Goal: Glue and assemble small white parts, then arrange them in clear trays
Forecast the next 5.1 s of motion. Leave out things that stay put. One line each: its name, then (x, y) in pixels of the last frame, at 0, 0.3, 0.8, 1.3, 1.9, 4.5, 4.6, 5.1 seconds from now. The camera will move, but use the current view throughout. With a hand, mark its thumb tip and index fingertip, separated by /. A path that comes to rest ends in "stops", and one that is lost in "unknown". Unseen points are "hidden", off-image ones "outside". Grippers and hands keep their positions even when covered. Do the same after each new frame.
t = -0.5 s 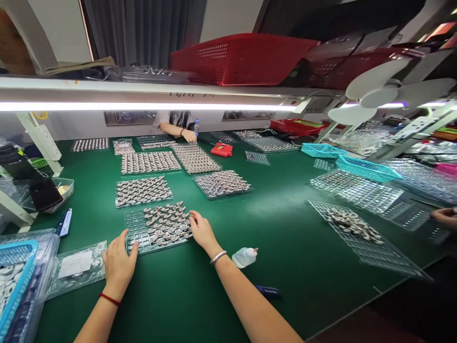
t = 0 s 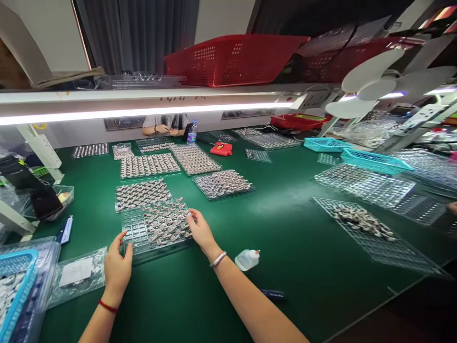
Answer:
clear tray partly filled with rows of white earbuds: (157, 227) (147, 205) (140, 192) stops
small plastic bag with white label: (77, 274) (77, 274) (77, 274) (77, 274) (83, 262) (90, 224) stops
left hand: (129, 242)/(125, 233) (123, 221)/(118, 213) (119, 196)/(115, 194) (119, 199)/(114, 196) (118, 256)/(106, 244) (113, 200)/(108, 197) (115, 201)/(111, 199) (118, 201)/(113, 199)
right hand: (185, 214)/(186, 210) (172, 193)/(174, 191) (160, 181)/(162, 178) (166, 180)/(168, 177) (216, 300)/(206, 305) (232, 241)/(226, 237) (197, 204)/(191, 201) (168, 187)/(170, 184)

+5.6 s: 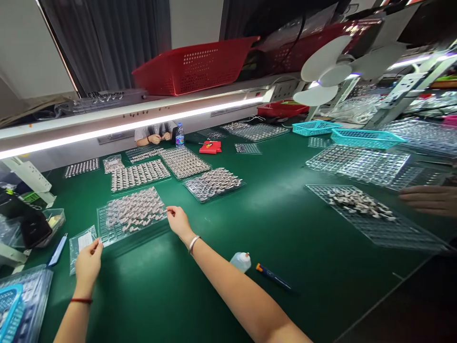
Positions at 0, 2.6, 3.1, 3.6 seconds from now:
clear tray partly filled with rows of white earbuds: (132, 215) (156, 260) stops
blue basket of small white parts: (9, 311) (9, 311) outside outside
left hand: (101, 244)/(100, 242) (70, 316)/(65, 302) outside outside
right hand: (164, 211)/(166, 208) (189, 232)/(188, 227) unknown

